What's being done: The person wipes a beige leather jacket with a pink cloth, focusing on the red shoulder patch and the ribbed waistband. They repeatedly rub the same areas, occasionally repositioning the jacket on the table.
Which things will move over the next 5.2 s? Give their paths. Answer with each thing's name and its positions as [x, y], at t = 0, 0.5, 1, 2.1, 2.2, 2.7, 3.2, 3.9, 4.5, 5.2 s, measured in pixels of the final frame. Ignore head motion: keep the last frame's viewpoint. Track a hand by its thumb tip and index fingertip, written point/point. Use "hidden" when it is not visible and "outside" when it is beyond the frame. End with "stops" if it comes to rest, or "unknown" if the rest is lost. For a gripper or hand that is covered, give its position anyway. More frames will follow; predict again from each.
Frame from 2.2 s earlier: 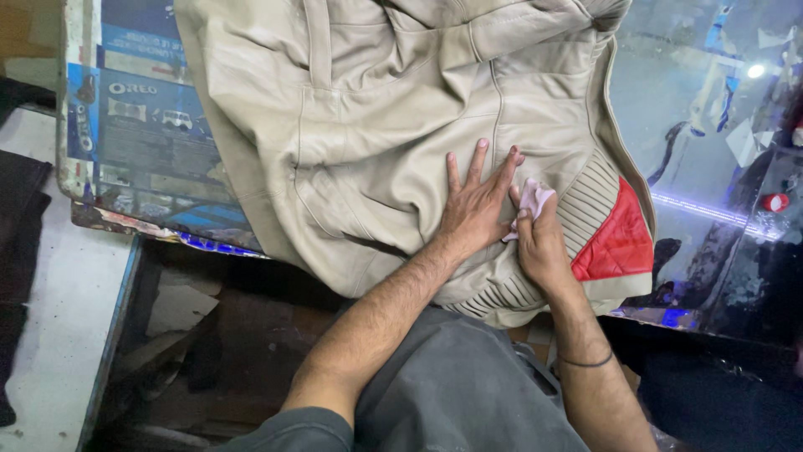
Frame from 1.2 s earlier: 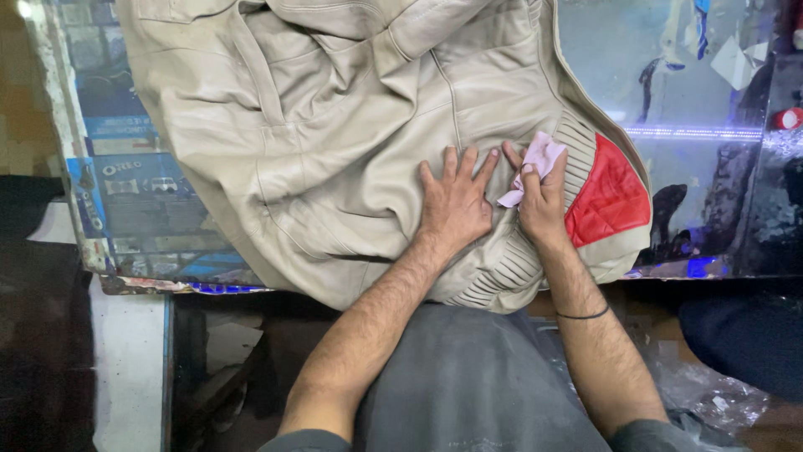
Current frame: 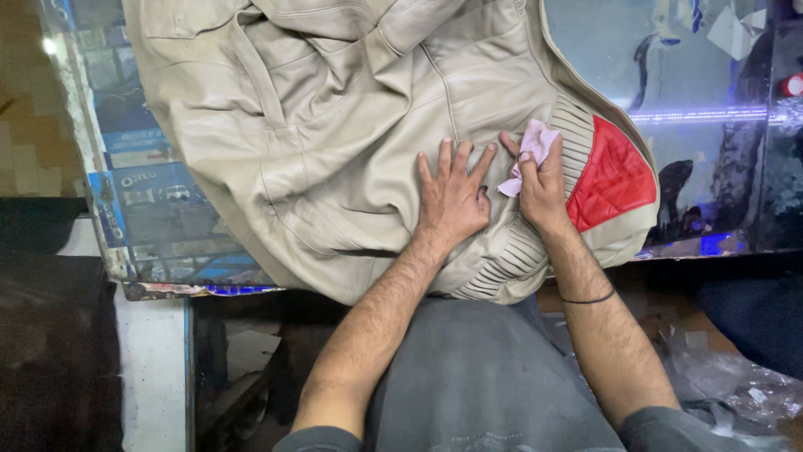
pink cloth: [533, 151] [532, 151] [533, 151] [533, 151] [535, 148] [513, 155] [505, 168] [512, 166] [506, 155] [514, 164]
left hand: [482, 197]/[490, 149] [482, 191]/[480, 156] [485, 194]/[484, 152] [483, 195]/[488, 154] [480, 193]/[479, 169] [474, 196]/[492, 172] [478, 201]/[494, 185] [481, 198]/[500, 180] [481, 194]/[502, 170] [482, 198]/[501, 177]
right hand: [528, 152]/[533, 128] [527, 152]/[532, 128] [526, 156]/[534, 130] [527, 155]/[537, 129] [528, 155]/[538, 128] [505, 169]/[509, 143] [495, 187]/[499, 156] [505, 188]/[506, 152] [503, 180]/[508, 147] [509, 180]/[509, 146]

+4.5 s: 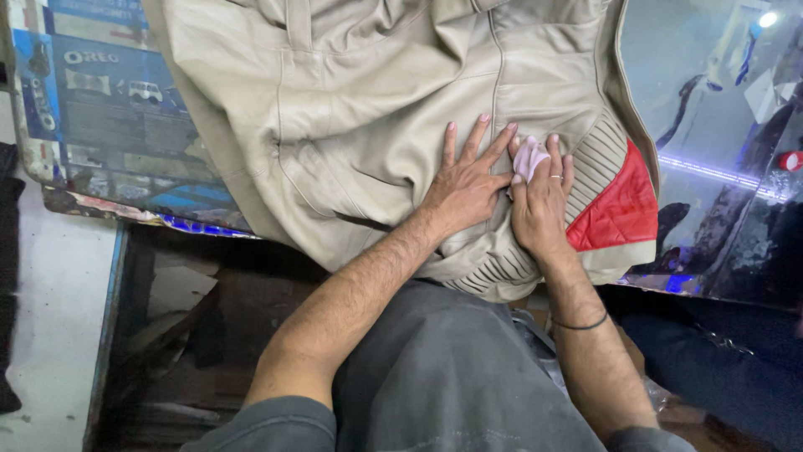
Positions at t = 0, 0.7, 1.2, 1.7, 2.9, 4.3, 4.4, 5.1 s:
pink cloth: [529, 158] [535, 170] [529, 152] [536, 163] [543, 176] [561, 181] [564, 185] [581, 215]
left hand: [492, 190]/[520, 172] [491, 194]/[516, 178] [492, 192]/[518, 175] [493, 191]/[517, 176] [493, 191]/[525, 177] [466, 167]/[494, 117] [458, 164]/[483, 112] [518, 185]/[496, 129]
right hand: [519, 182]/[535, 150] [524, 184]/[536, 150] [523, 177]/[534, 142] [525, 182]/[529, 146] [531, 191]/[535, 155] [559, 189]/[566, 153] [562, 196]/[568, 157] [585, 224]/[586, 190]

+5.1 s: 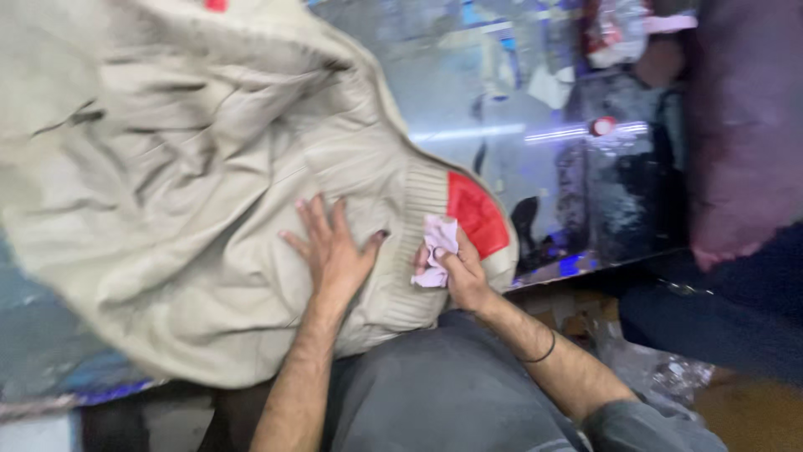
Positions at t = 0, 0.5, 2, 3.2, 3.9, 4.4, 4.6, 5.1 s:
pink cloth: [437, 245] [630, 154] [407, 237] [381, 226] [374, 231] [404, 229] [404, 231] [380, 233]
left hand: [379, 239]/[338, 201] [382, 239]/[337, 202] [381, 233]/[338, 194] [375, 249]/[323, 190] [376, 252]/[328, 192] [377, 250]/[330, 190] [378, 250]/[332, 191] [376, 259]/[330, 195]
right hand: [443, 252]/[432, 222] [636, 166]/[633, 145] [418, 229]/[400, 223] [386, 237]/[383, 221] [386, 241]/[378, 227] [408, 235]/[402, 222] [413, 236]/[401, 224] [386, 247]/[380, 233]

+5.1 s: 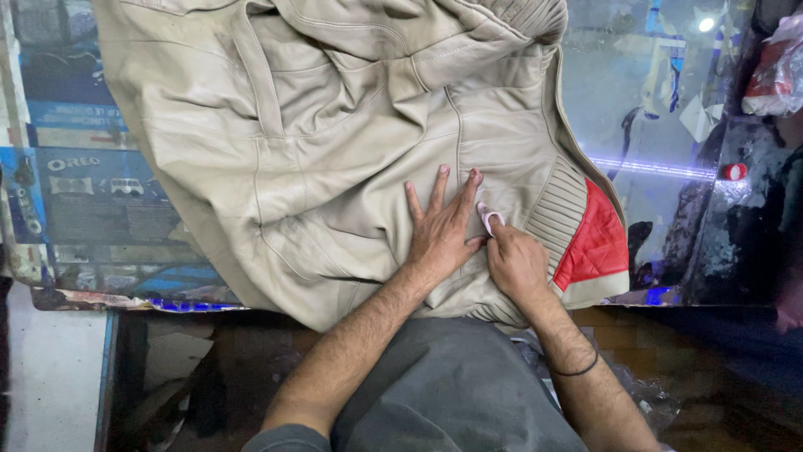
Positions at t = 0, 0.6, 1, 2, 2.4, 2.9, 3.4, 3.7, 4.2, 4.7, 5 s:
pink cloth: [491, 220] [492, 212] [481, 223] [472, 290] [478, 267] [492, 283] [472, 293] [455, 295] [494, 277] [492, 312] [511, 296]
left hand: [482, 245]/[472, 171] [479, 247]/[469, 172] [479, 246]/[469, 171] [457, 262]/[468, 256] [442, 255]/[446, 248] [483, 253]/[479, 255] [462, 264]/[463, 261] [440, 259]/[441, 258] [463, 279]/[475, 261] [504, 288]/[513, 281] [519, 287]/[528, 276]
right hand: [494, 236]/[489, 220] [492, 233]/[486, 217] [492, 239]/[482, 222] [483, 277]/[462, 275] [516, 287]/[507, 283] [498, 293]/[483, 282] [487, 307]/[475, 301] [506, 322]/[497, 307] [509, 284]/[506, 281] [527, 299]/[523, 297] [526, 283]/[517, 266]

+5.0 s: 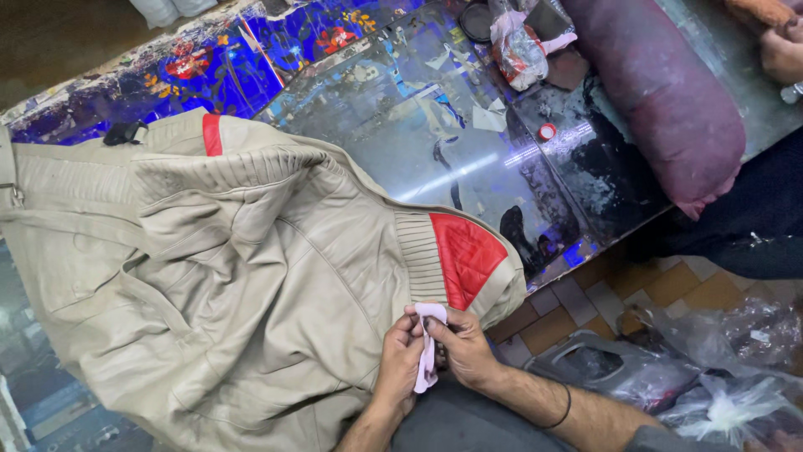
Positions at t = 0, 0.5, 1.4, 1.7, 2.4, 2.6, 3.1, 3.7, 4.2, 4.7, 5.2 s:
pink cloth: [428, 339] [580, 157] [579, 126] [577, 138] [557, 185] [446, 290] [385, 269] [383, 266] [382, 269] [385, 276] [388, 284]
left hand: [428, 328]/[433, 313] [348, 306]/[334, 289] [347, 305]/[335, 290] [348, 306]/[336, 290] [348, 301]/[333, 284] [351, 298]/[334, 277] [393, 298]/[342, 255] [396, 301]/[358, 261] [399, 305]/[358, 262] [397, 308]/[357, 262] [399, 312]/[358, 265]
right hand: [432, 321]/[418, 311] [582, 168]/[575, 157] [577, 133]/[574, 126] [581, 143]/[578, 137] [554, 169]/[544, 165] [443, 256]/[432, 252] [396, 281]/[388, 274] [404, 291]/[388, 277] [402, 297]/[386, 283] [399, 297]/[387, 285] [399, 303]/[383, 284]

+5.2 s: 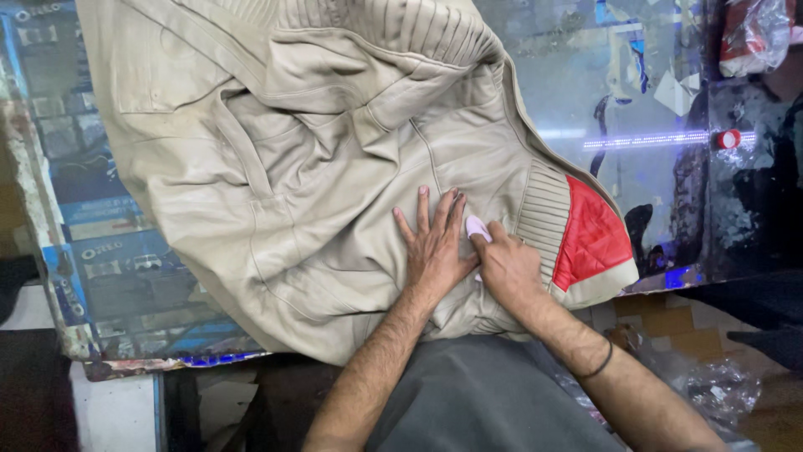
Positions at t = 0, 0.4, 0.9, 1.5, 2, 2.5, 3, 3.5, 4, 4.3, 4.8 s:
pink cloth: [477, 229] [477, 212] [482, 222] [506, 224] [474, 221] [482, 200] [466, 231] [473, 208] [476, 201] [486, 199] [516, 216]
left hand: [478, 261]/[460, 197] [478, 258]/[467, 197] [480, 259]/[468, 197] [480, 253]/[461, 193] [475, 256]/[457, 193] [475, 259]/[441, 191] [475, 262]/[439, 191] [474, 261]/[439, 190] [473, 261]/[438, 189] [475, 260]/[439, 190] [475, 252]/[460, 202]
right hand: [481, 253]/[471, 227] [485, 250]/[477, 233] [486, 250]/[478, 229] [507, 227]/[498, 215] [484, 247]/[472, 230] [492, 233]/[477, 215] [485, 237]/[470, 222] [491, 234]/[474, 217] [484, 235]/[471, 219] [498, 227]/[487, 210] [521, 220]/[519, 214]

